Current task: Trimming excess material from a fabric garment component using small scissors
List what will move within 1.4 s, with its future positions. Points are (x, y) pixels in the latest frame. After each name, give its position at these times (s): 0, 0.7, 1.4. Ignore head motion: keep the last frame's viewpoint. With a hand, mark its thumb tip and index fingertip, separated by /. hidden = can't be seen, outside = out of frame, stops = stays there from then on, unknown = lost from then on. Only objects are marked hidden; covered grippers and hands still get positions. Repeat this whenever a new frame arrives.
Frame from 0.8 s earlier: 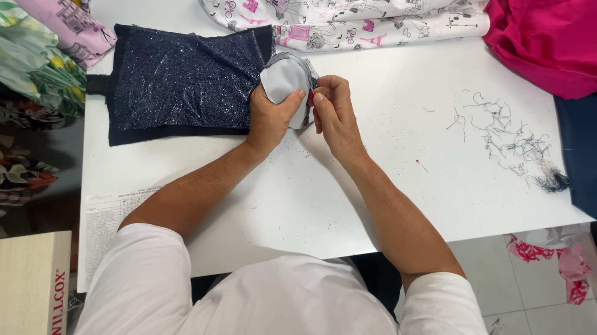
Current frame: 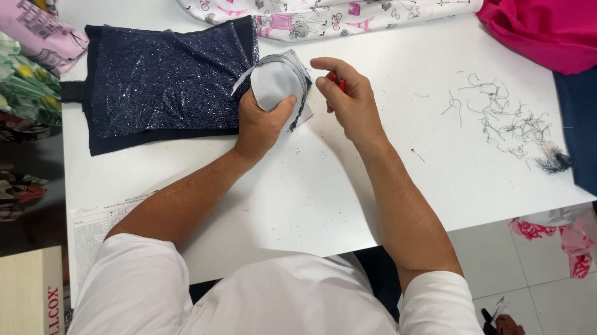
small red scissors: (335, 86) (407, 69) (546, 89)
right hand: (321, 81)/(310, 69) (387, 58)/(384, 64) (551, 82)/(541, 78)

